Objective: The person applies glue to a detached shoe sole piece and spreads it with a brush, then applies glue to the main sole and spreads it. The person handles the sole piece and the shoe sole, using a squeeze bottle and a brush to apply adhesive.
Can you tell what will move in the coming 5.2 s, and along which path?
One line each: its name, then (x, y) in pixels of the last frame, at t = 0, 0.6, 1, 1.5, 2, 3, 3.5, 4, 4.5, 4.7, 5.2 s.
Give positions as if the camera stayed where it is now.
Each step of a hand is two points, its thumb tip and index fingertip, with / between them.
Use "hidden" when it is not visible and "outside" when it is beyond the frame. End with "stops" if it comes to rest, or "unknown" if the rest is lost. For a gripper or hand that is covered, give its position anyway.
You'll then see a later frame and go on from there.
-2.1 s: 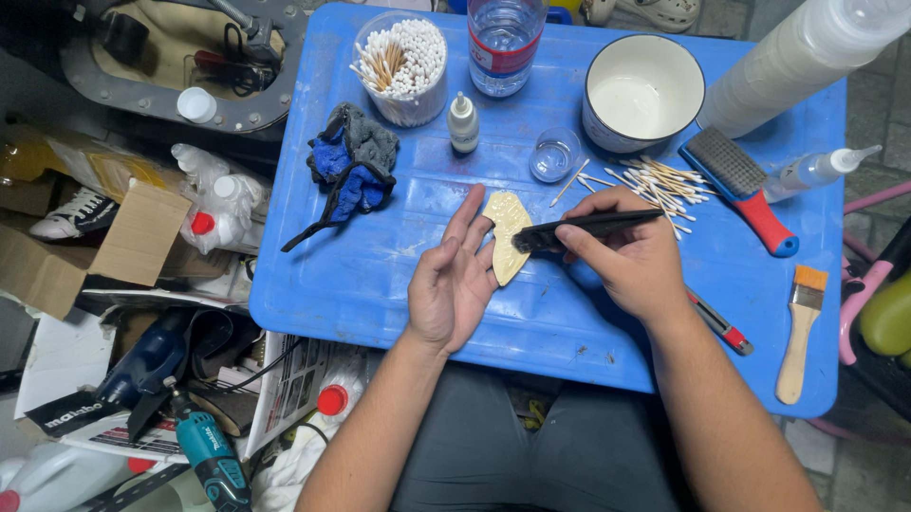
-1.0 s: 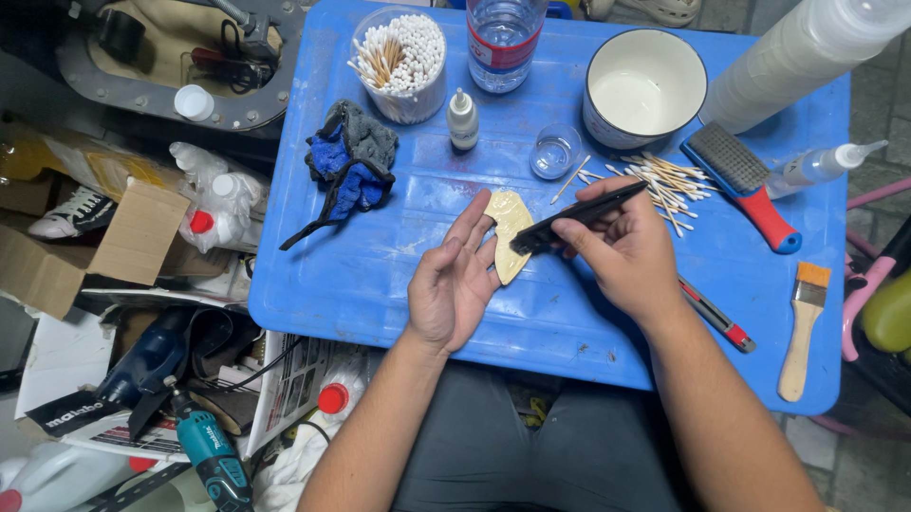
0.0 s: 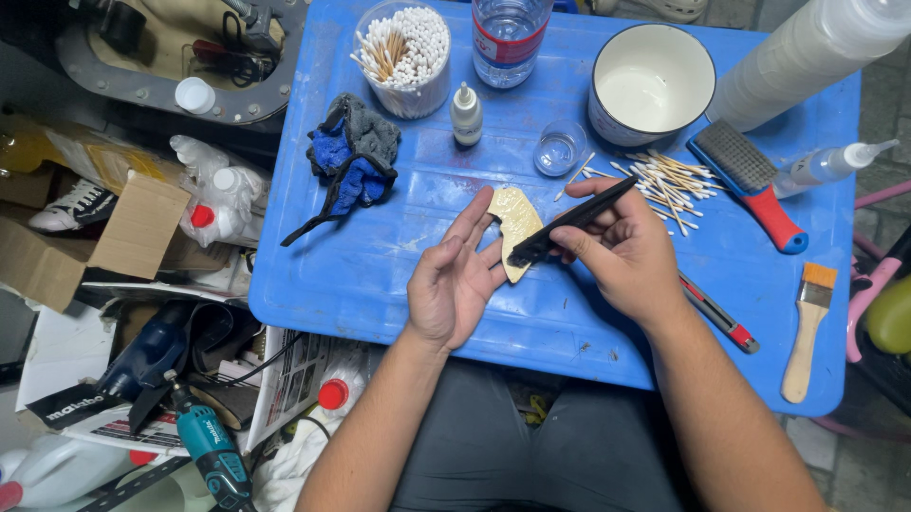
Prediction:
yellow sole piece: (518, 229) (518, 229) (519, 229) (517, 227) (484, 244) (501, 237) (512, 240) (518, 250) (525, 256) (527, 260) (533, 268)
black plastic spreader tool: (572, 219) (574, 220) (587, 213) (595, 209) (612, 210) (588, 226) (606, 204) (590, 207) (598, 205) (595, 205) (580, 216)
left hand: (451, 239)/(490, 191) (449, 241)/(490, 192) (452, 241)/(493, 192) (460, 237)/(490, 190) (464, 237)/(447, 192) (463, 227)/(456, 200) (472, 232)/(474, 217) (479, 240)/(481, 222) (484, 247)/(486, 230) (487, 250)/(489, 229) (490, 249)/(475, 223)
right hand: (561, 234)/(570, 191) (562, 232)/(582, 209) (572, 223)/(593, 202) (579, 216)/(603, 198) (596, 209)/(629, 201) (567, 228)/(597, 226) (588, 202)/(619, 198) (575, 209)/(601, 201) (586, 208)/(616, 196) (580, 208)/(608, 196) (567, 221)/(589, 210)

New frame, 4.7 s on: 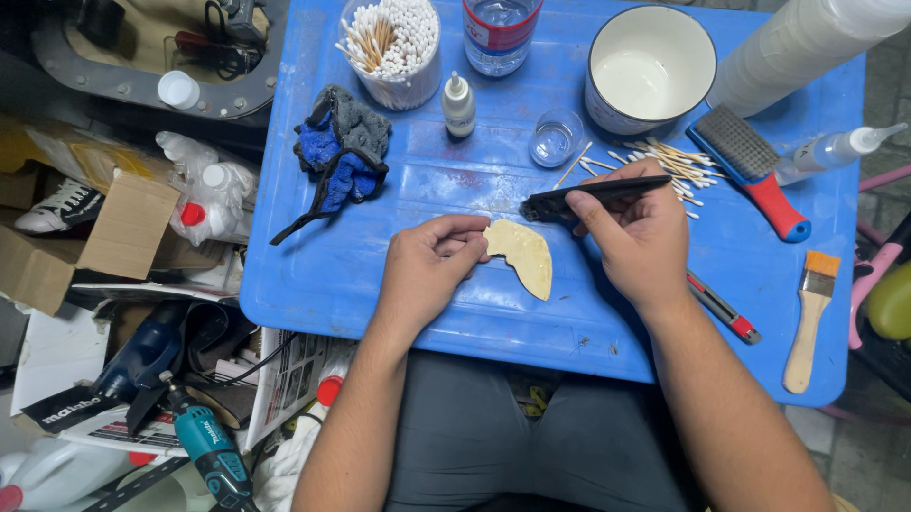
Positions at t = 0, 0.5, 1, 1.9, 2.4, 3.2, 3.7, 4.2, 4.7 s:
black plastic spreader tool: (594, 195) (577, 207) (572, 209) (586, 194) (570, 214) (602, 197) (583, 208) (608, 199) (631, 193)
left hand: (482, 243)/(484, 221) (485, 243)/(470, 215) (488, 246)/(473, 216) (487, 241)/(463, 214) (488, 253)/(476, 203) (503, 266)/(497, 226) stops
right hand: (577, 198)/(607, 186) (565, 213)/(587, 200) (562, 212)/(584, 200) (574, 196)/(602, 185) (557, 216)/(588, 208) (585, 193)/(616, 191) (567, 212)/(599, 202) (590, 200)/(618, 194) (617, 194)/(648, 178)

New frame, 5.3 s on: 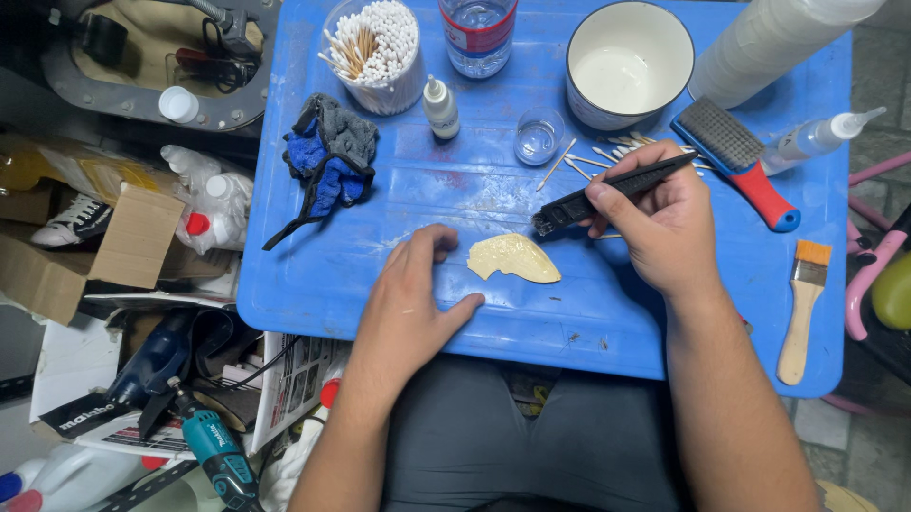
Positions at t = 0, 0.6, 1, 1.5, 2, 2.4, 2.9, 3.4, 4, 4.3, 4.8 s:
yellow sole piece: (512, 256) (516, 251) (523, 259) (527, 264) (535, 262) (545, 250) (538, 231) (522, 249) (525, 241) (526, 246) (526, 248)
black plastic spreader tool: (611, 192) (627, 185) (607, 193) (582, 210) (589, 205) (615, 188) (616, 184) (583, 199) (626, 180) (624, 181) (595, 198)
left hand: (480, 302)/(451, 234) (539, 285)/(471, 234) (545, 320)/(491, 247) (553, 309)/(502, 239) (558, 298)/(509, 221) (563, 291)/(519, 216) (548, 252)/(509, 187) (541, 275)/(498, 194) (542, 275)/(499, 195) (546, 284)/(502, 199) (535, 308)/(491, 203)
right hand: (599, 190)/(620, 172) (617, 177)/(640, 166) (592, 186)/(612, 177) (562, 215)/(581, 201) (569, 208)/(590, 196) (597, 180)/(619, 178) (596, 176)/(618, 174) (565, 199)/(582, 189) (605, 174)/(628, 168) (603, 178)/(627, 169) (579, 198)/(597, 185)

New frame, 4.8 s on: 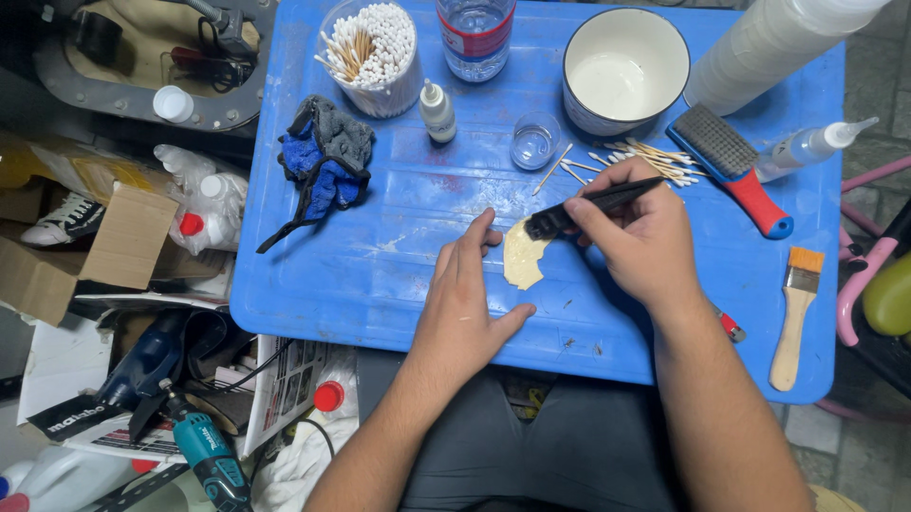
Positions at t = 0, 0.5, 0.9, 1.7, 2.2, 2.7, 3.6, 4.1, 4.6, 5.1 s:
yellow sole piece: (522, 255) (539, 237) (563, 238) (705, 171) (784, 134) (843, 142) stops
black plastic spreader tool: (591, 205) (650, 175) (770, 284) (901, 490) (865, 457) (708, 345) (570, 254) (586, 258) (550, 255) hidden
blue and grey cloth: (326, 156) (326, 156) (326, 156) (326, 156) (326, 156) (326, 156) (466, 243) (501, 241) (494, 265) (522, 334)
left hand: (531, 313)/(488, 210) (551, 261)/(526, 209) (562, 261)/(540, 235) (902, 120)/(901, 101) outside/(902, 96) (364, 210)/(344, 194) (473, 287)/(465, 267) (506, 285)/(500, 256) (510, 293)/(485, 289) (544, 345)/(536, 334)
right hand: (574, 205)/(592, 192) (655, 164)/(671, 155) (804, 280)/(818, 279) outside outside (757, 368)/(748, 360) (560, 277)/(566, 258) (592, 277)/(590, 260) (590, 281)/(625, 249) (554, 312)/(553, 312)

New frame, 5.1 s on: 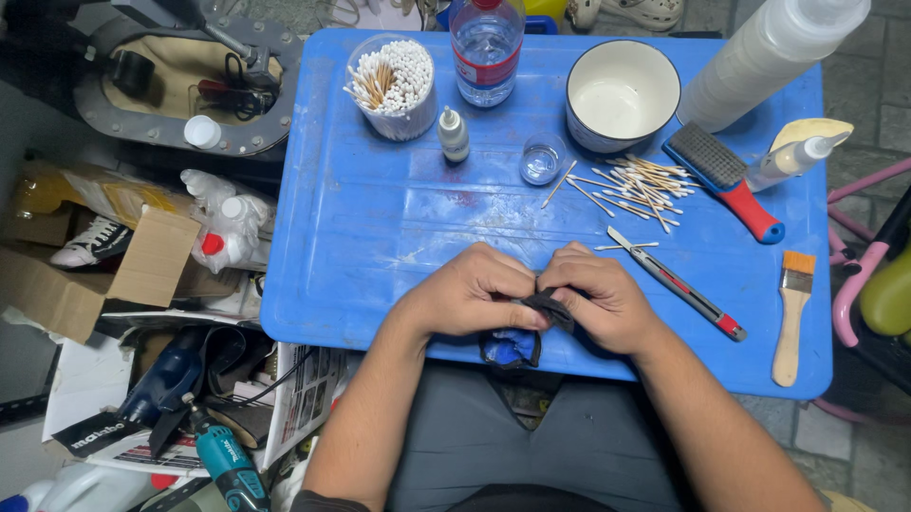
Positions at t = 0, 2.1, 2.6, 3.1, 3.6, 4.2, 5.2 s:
blue and grey cloth: (521, 330) hidden hidden (325, 166) stops
sneaker with grey and yellow sole: hidden (792, 504) outside outside (562, 421) (540, 414) (536, 424)
right hand: (549, 298)/(548, 298) (782, 498)/outside outside outside/(878, 497) (603, 438)/(590, 360) (578, 432)/(573, 352) (553, 373)/(576, 294)

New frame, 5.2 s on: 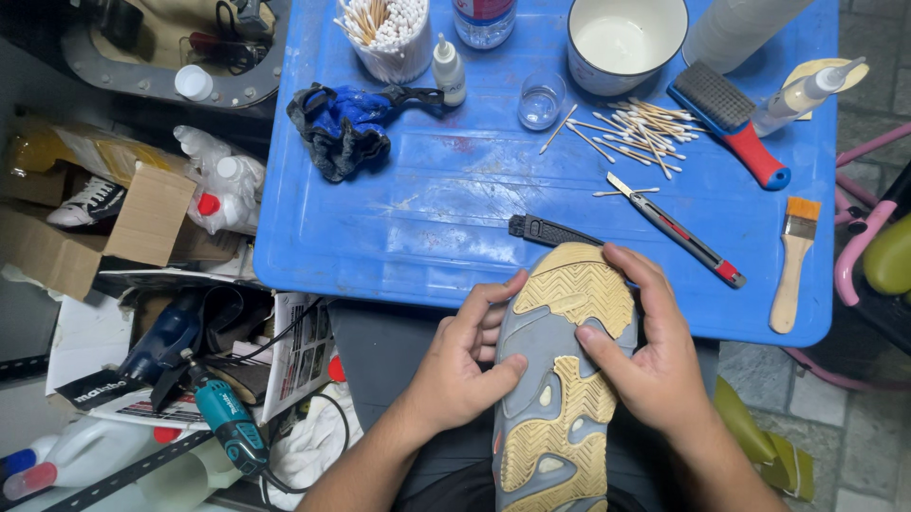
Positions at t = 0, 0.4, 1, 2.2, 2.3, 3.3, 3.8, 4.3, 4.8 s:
sneaker with grey and yellow sole: (564, 381) (565, 382) (557, 373) (559, 399) (564, 400) (557, 442) (557, 442) (573, 416) (542, 365)
large white squeeze bottle: (737, 30) (737, 30) (737, 30) outside outside (746, 331) (751, 338) (761, 352) (763, 358)
left hand: (521, 358)/(522, 273) (522, 327)/(529, 273) (552, 417)/(528, 282) (551, 415)/(578, 335) (565, 404)/(584, 326) outside outside (588, 481)/(557, 368) (532, 418)/(543, 314)
right hand: (581, 332)/(605, 253) (566, 328)/(592, 246) (620, 274)/(634, 226) outside outside (758, 368)/(714, 291) (756, 374)/(719, 296) (738, 386)/(710, 304) (730, 378)/(745, 315)

